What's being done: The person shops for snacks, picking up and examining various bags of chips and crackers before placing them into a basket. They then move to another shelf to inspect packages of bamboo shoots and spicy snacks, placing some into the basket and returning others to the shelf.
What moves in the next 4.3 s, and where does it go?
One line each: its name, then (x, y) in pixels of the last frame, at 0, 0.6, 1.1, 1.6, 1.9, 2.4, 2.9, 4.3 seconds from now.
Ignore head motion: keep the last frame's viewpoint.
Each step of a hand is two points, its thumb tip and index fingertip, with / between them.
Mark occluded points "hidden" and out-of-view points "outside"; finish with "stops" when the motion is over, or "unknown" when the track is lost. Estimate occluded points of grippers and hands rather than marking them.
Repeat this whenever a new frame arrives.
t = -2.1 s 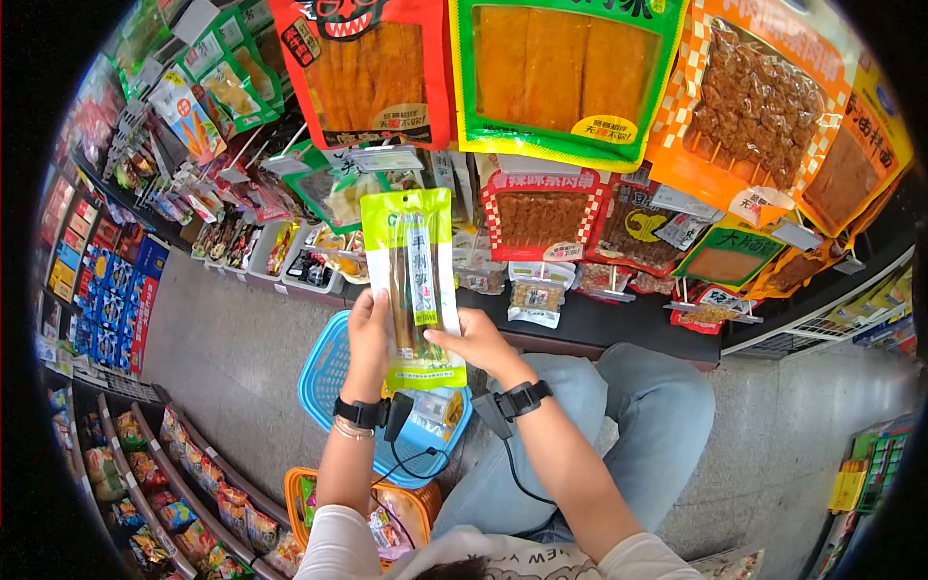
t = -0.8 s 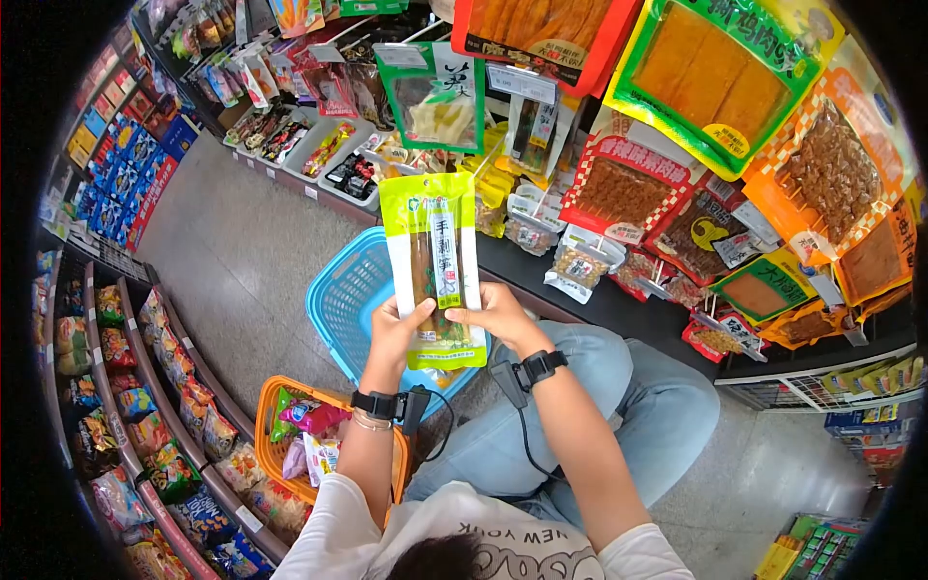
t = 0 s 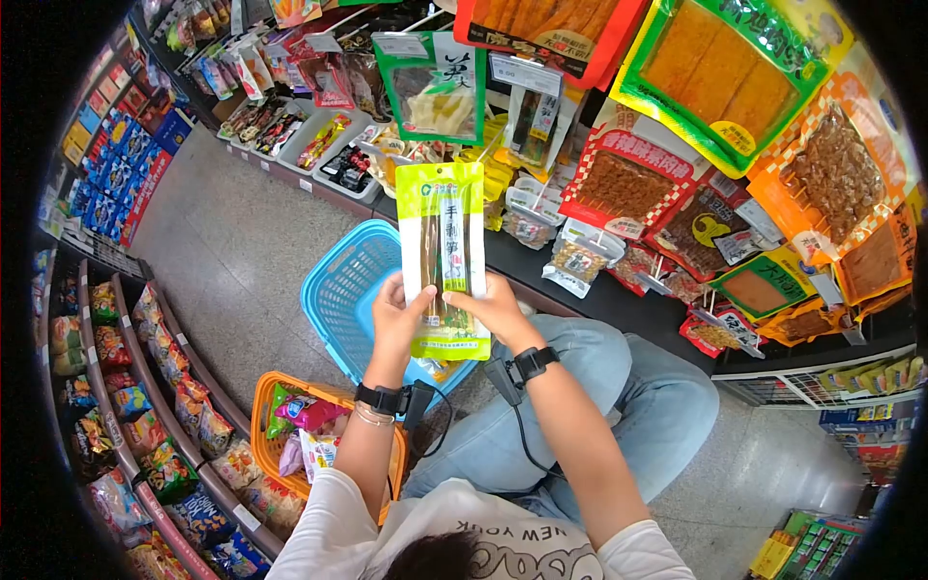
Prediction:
lime-green bamboo shoot packet: (444, 261) (410, 266) (430, 284) (456, 270) (433, 283) (415, 303) (397, 315) (419, 306)
left hand: (431, 287)/(424, 272) (417, 275)/(423, 268) (425, 302)/(436, 295) (459, 310)/(445, 274) (425, 309)/(412, 293) (392, 306)/(401, 302) (383, 320)/(387, 320) (327, 315)/(316, 300)
right hand: (448, 297)/(446, 281) (442, 302)/(438, 268) (442, 299)/(441, 279) (438, 282)/(439, 277) (425, 296)/(425, 288) (432, 320)/(425, 302) (434, 311)/(428, 303) (518, 307)/(511, 297)

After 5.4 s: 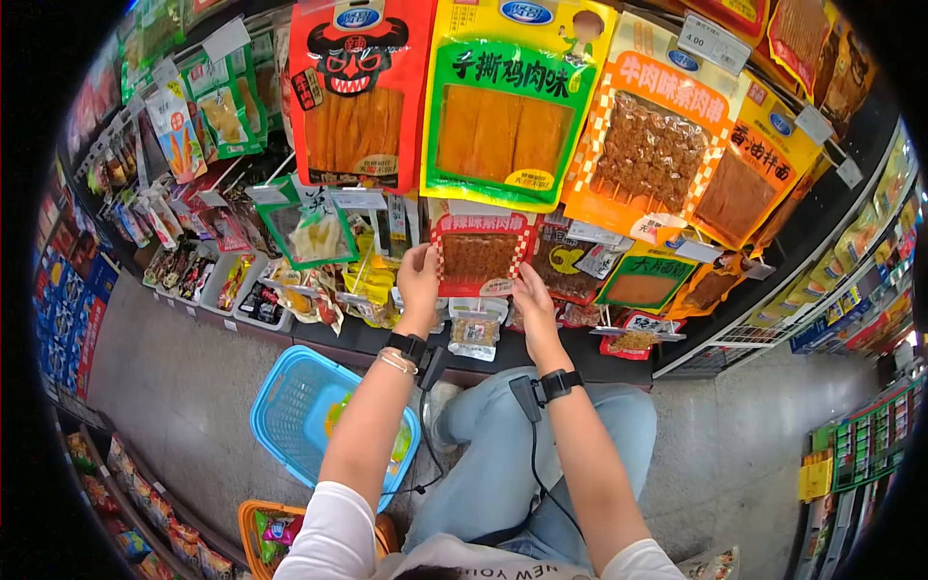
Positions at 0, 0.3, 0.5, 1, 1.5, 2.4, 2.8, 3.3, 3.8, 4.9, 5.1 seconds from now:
red and cream checkered skewer snack packet: (480, 249) (480, 251) (481, 248) (478, 250) (478, 255) (475, 288) (503, 316) (541, 348) (541, 331) (545, 362) (479, 372)
left hand: (432, 248)/(431, 244) (433, 245)/(429, 241) (442, 245)/(432, 239) (445, 263)/(434, 253) (450, 261)/(442, 260) (430, 282)/(440, 282) (485, 322)/(483, 314) (524, 346)/(521, 335) (563, 368)/(555, 348) (518, 364)/(524, 357) (435, 377)/(446, 362)
right hand: (516, 285)/(523, 263) (524, 282)/(527, 264) (528, 275)/(532, 257) (515, 281)/(523, 262) (506, 284)/(520, 263) (504, 307)/(503, 298) (528, 331)/(524, 323) (557, 357)/(553, 344) (556, 378)/(557, 346) (581, 389)/(581, 362) (526, 404)/(523, 370)

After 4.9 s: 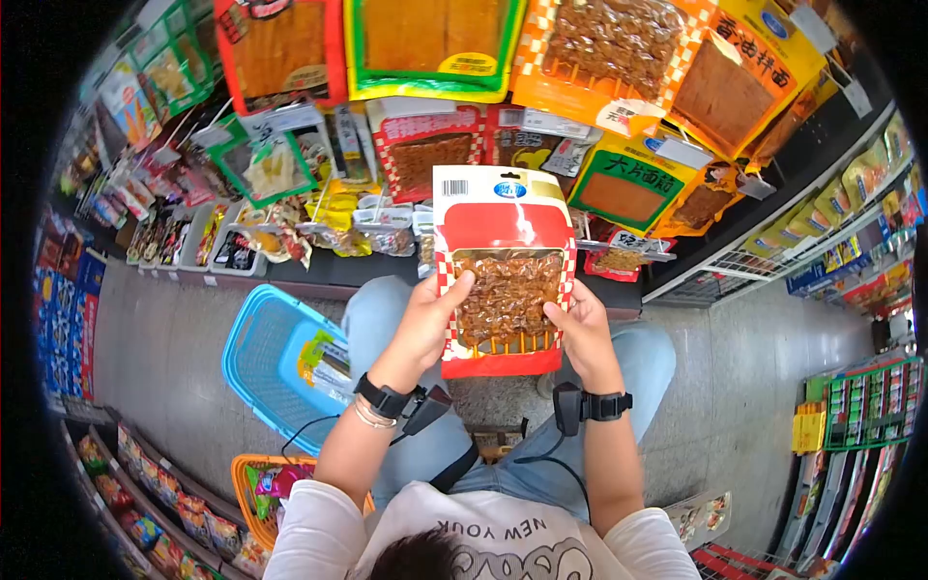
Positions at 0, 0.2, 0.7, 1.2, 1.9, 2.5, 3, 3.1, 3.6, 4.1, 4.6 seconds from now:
red and cream checkered skewer snack packet: (502, 273) (410, 288) (276, 350) (305, 373) (312, 364) (316, 354) stops
red spicy tofu stick packet with yellow logo: (534, 154) (534, 154) (534, 154) (534, 154) (534, 154) (534, 154) (534, 154) (538, 167) (531, 186) (543, 221) (542, 259)
left hand: (468, 276)/(477, 268) (368, 294)/(383, 277) (262, 366)/(269, 355) (292, 386)/(296, 379) (304, 357)/(311, 354) (452, 191)/(459, 184) (498, 170)/(492, 170) (496, 171)/(498, 177) (506, 194)/(501, 184) (518, 241)/(518, 226) (518, 273)/(508, 254)
right hand: (546, 305)/(547, 274) (473, 322)/(471, 282) (309, 347)/(303, 327) (328, 363)/(332, 351) (336, 330)/(337, 324) (546, 216)/(533, 200) (591, 182)/(588, 175) (586, 179)/(588, 173) (556, 203)/(555, 194) (567, 246)/(570, 226) (559, 283)/(559, 271)

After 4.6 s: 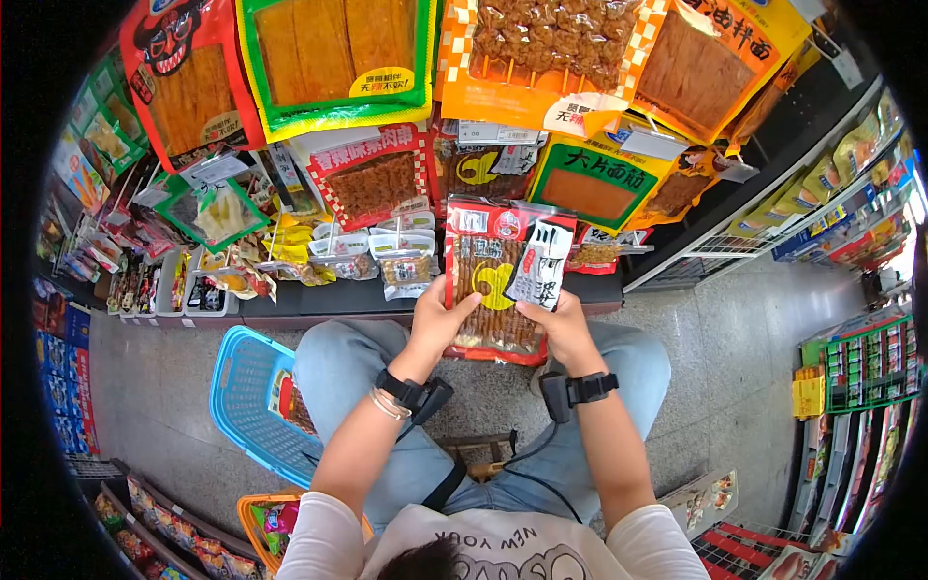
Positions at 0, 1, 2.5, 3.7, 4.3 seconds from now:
red spicy tofu stick packet with yellow logo: (502, 283) (496, 282) (283, 404) (292, 404) (292, 404)
left hand: (479, 299)/(467, 276) (466, 286)/(471, 277) (294, 434)/(291, 427) (274, 333)/(276, 318) (444, 208)/(430, 191)
right hand: (524, 305)/(524, 290) (519, 304)/(517, 290) (311, 403)/(302, 391) (292, 335)/(290, 329) (527, 210)/(534, 188)

